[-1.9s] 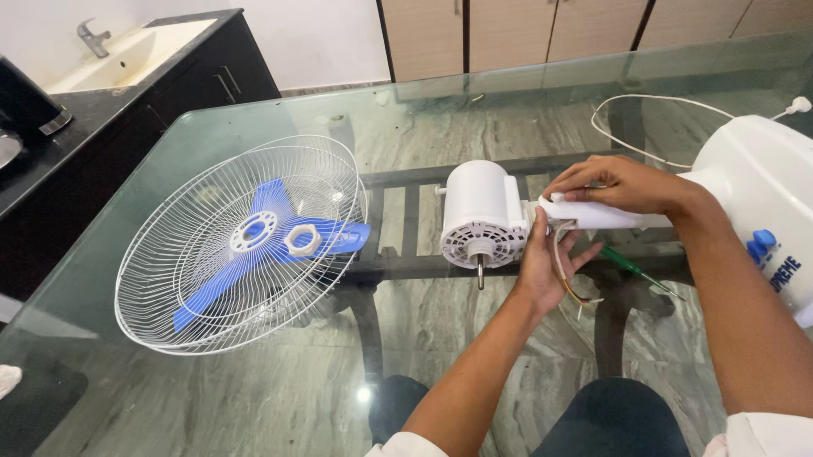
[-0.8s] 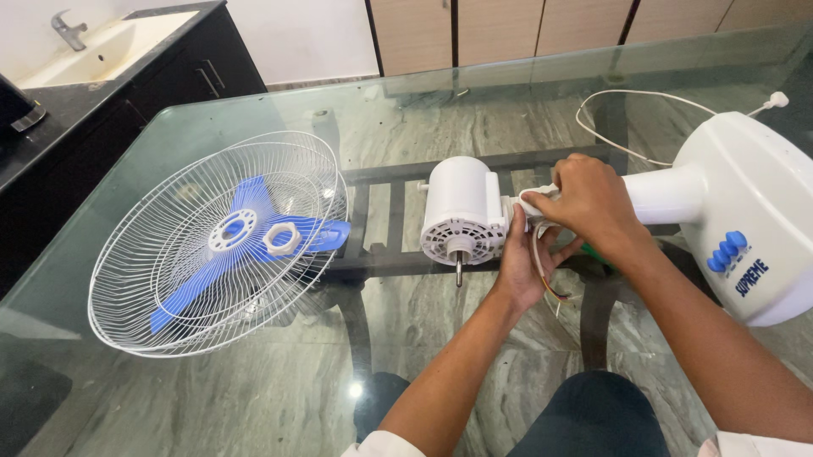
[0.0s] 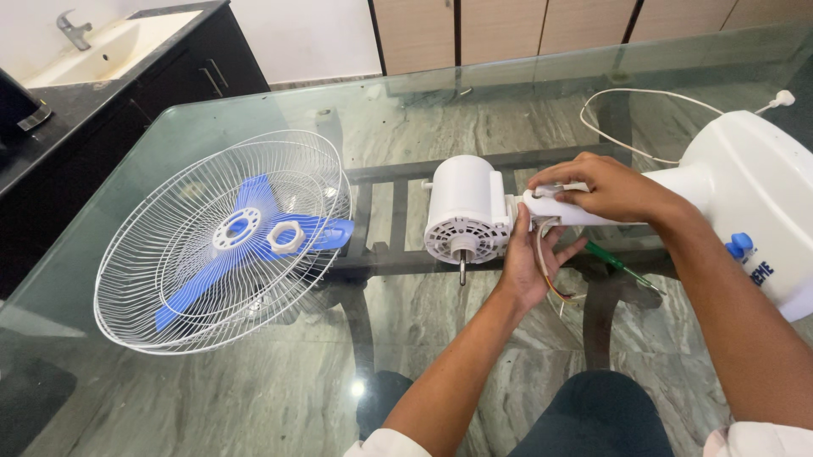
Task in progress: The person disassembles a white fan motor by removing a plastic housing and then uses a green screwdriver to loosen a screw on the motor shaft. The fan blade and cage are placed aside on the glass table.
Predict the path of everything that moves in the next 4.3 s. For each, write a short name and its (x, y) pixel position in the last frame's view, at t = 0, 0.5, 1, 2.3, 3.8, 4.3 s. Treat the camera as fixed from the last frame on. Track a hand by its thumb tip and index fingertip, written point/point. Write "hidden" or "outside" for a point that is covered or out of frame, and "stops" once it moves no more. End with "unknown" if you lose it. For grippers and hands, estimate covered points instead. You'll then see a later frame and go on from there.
right hand: (560, 201)/(532, 186) (548, 199)/(538, 162) (539, 199)/(533, 183) (568, 208)/(546, 205) (542, 206)/(549, 178) (560, 202)/(541, 182)

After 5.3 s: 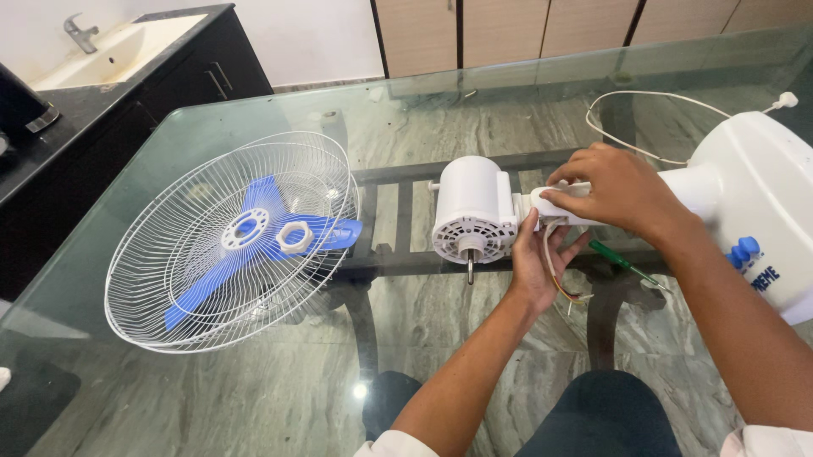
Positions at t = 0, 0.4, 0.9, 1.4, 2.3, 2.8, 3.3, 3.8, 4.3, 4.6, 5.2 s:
right hand: (547, 199)/(557, 188) (565, 200)/(525, 167) (558, 199)/(550, 185) (551, 190)/(544, 172) (564, 200)/(547, 194) (537, 200)/(552, 179) (563, 201)/(545, 196) (538, 204)/(552, 178) (560, 202)/(543, 188) (567, 202)/(546, 197) (548, 196)/(549, 179)

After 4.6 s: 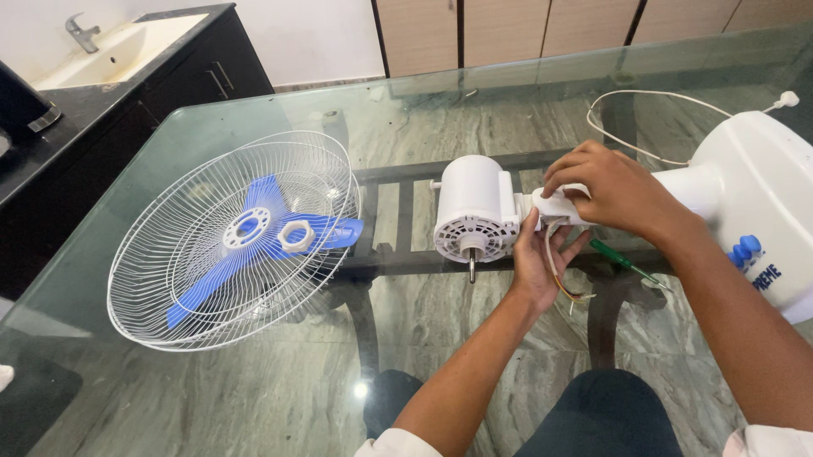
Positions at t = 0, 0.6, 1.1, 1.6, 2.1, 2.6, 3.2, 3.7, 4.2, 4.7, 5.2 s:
right hand: (568, 201)/(547, 196) (549, 195)/(550, 178) (558, 201)/(546, 189) (545, 187)/(546, 158) (550, 196)/(549, 183) (570, 191)/(546, 197) (553, 193)/(551, 170) (560, 201)/(546, 196) (543, 186)/(549, 163) (557, 195)/(552, 178) (564, 185)/(558, 171)

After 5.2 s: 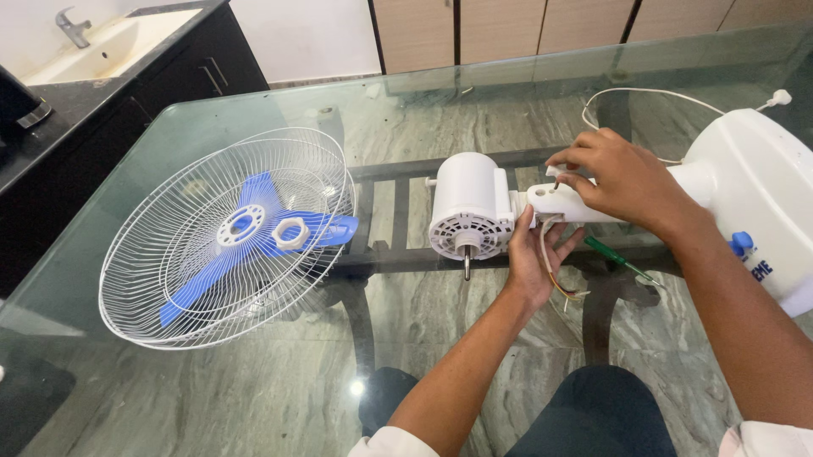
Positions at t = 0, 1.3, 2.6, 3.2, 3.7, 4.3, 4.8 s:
white wing knob bolt: (556, 174) (559, 168) (560, 168) (560, 169) (564, 165) (575, 155) (580, 158)
left hand: (528, 208)/(553, 201) (534, 211)/(563, 209) (545, 222)/(549, 214) (544, 232)/(559, 231) (539, 229)/(550, 215) (532, 234)/(553, 243) (533, 232)/(549, 231)
right hand: (561, 182)/(555, 169) (561, 171)/(568, 162) (561, 170)/(568, 164) (559, 172)/(568, 165) (565, 168)/(570, 162) (576, 159)/(582, 151) (581, 161)/(586, 153)

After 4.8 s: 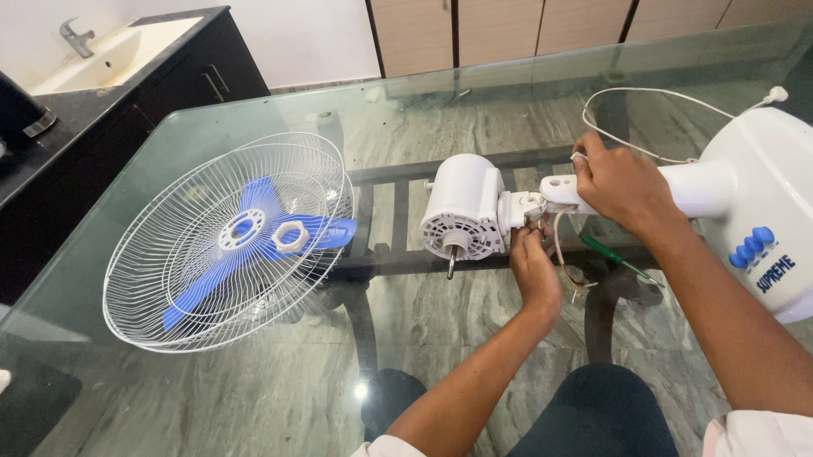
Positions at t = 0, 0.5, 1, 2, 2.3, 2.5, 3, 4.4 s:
white fan motor: (465, 208) (468, 209) (471, 208) (479, 211) (481, 211) (483, 210) (488, 216) (488, 216)
white wing knob bolt: (578, 157) (581, 167) (593, 166) (597, 164) (595, 164) (596, 164) (573, 165) (573, 198)
left hand: (533, 232)/(549, 230) (544, 231)/(561, 236) (554, 231)/(568, 237) (561, 237)/(570, 239) (561, 238)/(570, 242) (558, 240)/(566, 245) (578, 232)/(578, 235) (574, 229)/(570, 207)
right hand: (579, 160)/(584, 152) (582, 171)/(589, 162) (594, 169)/(603, 163) (595, 167)/(604, 160) (595, 167)/(604, 162) (595, 167)/(603, 162) (568, 172)/(564, 157) (571, 196)/(566, 186)

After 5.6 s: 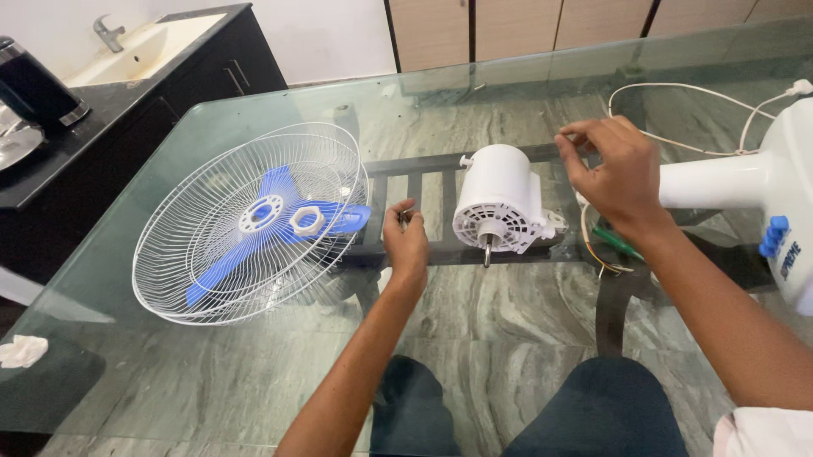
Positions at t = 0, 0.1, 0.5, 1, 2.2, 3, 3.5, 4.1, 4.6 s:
white fan motor: (498, 201) (498, 201) (498, 201) (498, 201) (498, 201) (498, 201) (498, 201) (496, 174) (506, 173)
white wing knob bolt: (405, 220) (403, 229) hidden hidden hidden hidden hidden (383, 200) (383, 200)
left hand: (417, 212)/(413, 202) (410, 224)/(412, 213) (404, 225)/(406, 202) (405, 226)/(404, 205) (426, 229)/(408, 206) (436, 227)/(421, 204) (438, 229)/(429, 211) (483, 237)/(446, 175) (488, 221)/(461, 174)
right hand: (558, 142)/(566, 134) (560, 156)/(567, 149) (565, 184)/(566, 175) (563, 182)/(564, 172) (566, 182)/(566, 176) (566, 187)/(566, 177) (567, 181)/(567, 170) (545, 170)/(550, 156) (555, 200)/(541, 163)

